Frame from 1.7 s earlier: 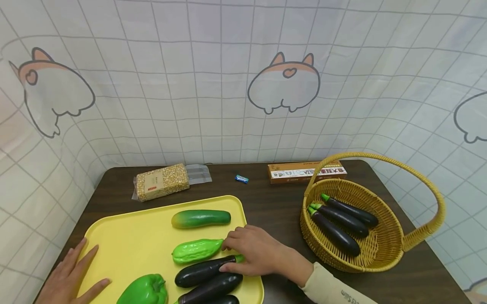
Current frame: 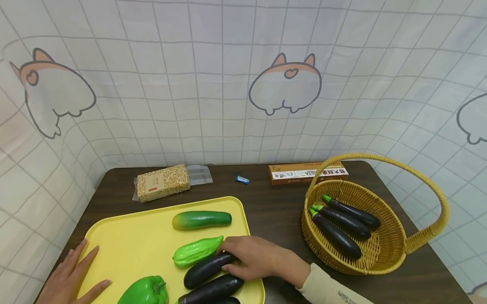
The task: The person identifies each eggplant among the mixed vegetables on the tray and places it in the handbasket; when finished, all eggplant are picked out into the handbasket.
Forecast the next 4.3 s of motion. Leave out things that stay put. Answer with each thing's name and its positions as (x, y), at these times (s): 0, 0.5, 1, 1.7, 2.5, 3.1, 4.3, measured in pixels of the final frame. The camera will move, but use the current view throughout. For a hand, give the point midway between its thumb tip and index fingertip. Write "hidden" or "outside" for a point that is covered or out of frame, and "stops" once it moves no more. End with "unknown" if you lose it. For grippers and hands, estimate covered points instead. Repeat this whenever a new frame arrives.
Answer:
dark purple eggplant: (210, 269) (209, 270) (214, 266) (249, 228) (313, 200) (337, 202) (338, 217)
right hand: (220, 258) (215, 262) (218, 261) (251, 227) (309, 201) (332, 201) (333, 215)

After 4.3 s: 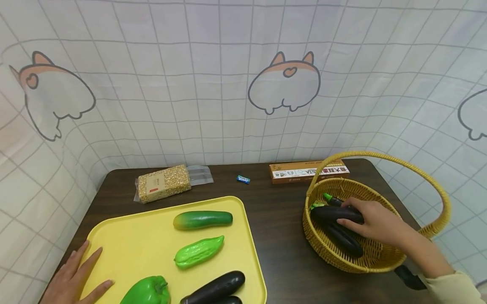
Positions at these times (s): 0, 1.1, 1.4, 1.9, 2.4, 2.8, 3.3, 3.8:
dark purple eggplant: (339, 215) (333, 238) stops
right hand: (334, 213) (310, 210) (290, 213) (255, 237) (236, 262) (226, 272) (214, 282) (211, 283)

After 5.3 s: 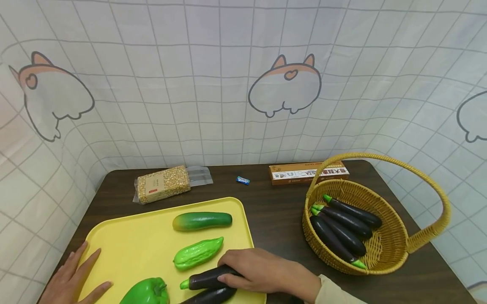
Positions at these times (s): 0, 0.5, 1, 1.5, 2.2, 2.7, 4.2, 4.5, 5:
dark purple eggplant: (215, 278) (226, 267) (250, 239) (277, 217) (312, 199) (330, 196) (348, 209) stops
right hand: (219, 270) (228, 262) (249, 236) (273, 215) (306, 198) (323, 195) (339, 194) (334, 194) (321, 198)

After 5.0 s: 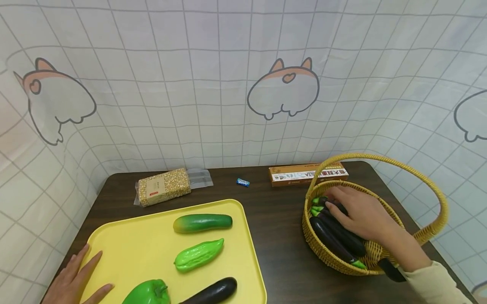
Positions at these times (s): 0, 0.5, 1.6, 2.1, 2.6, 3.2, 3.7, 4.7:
dark purple eggplant: (210, 294) (210, 294) (210, 294) (210, 294) (208, 298) (204, 303) (205, 301) (241, 269)
right hand: (320, 199) (307, 206) (246, 245) (219, 272) (207, 293) (199, 300) (202, 298) (236, 266)

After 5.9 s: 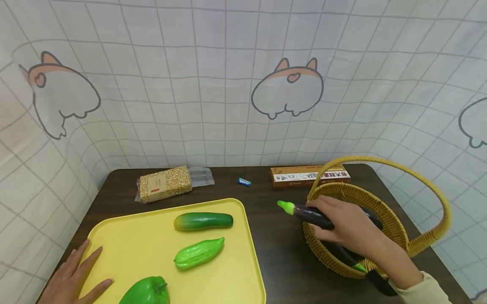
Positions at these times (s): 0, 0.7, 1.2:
dark purple eggplant: (314, 217) (344, 214) (341, 215)
right hand: (306, 214) (337, 213) (334, 216)

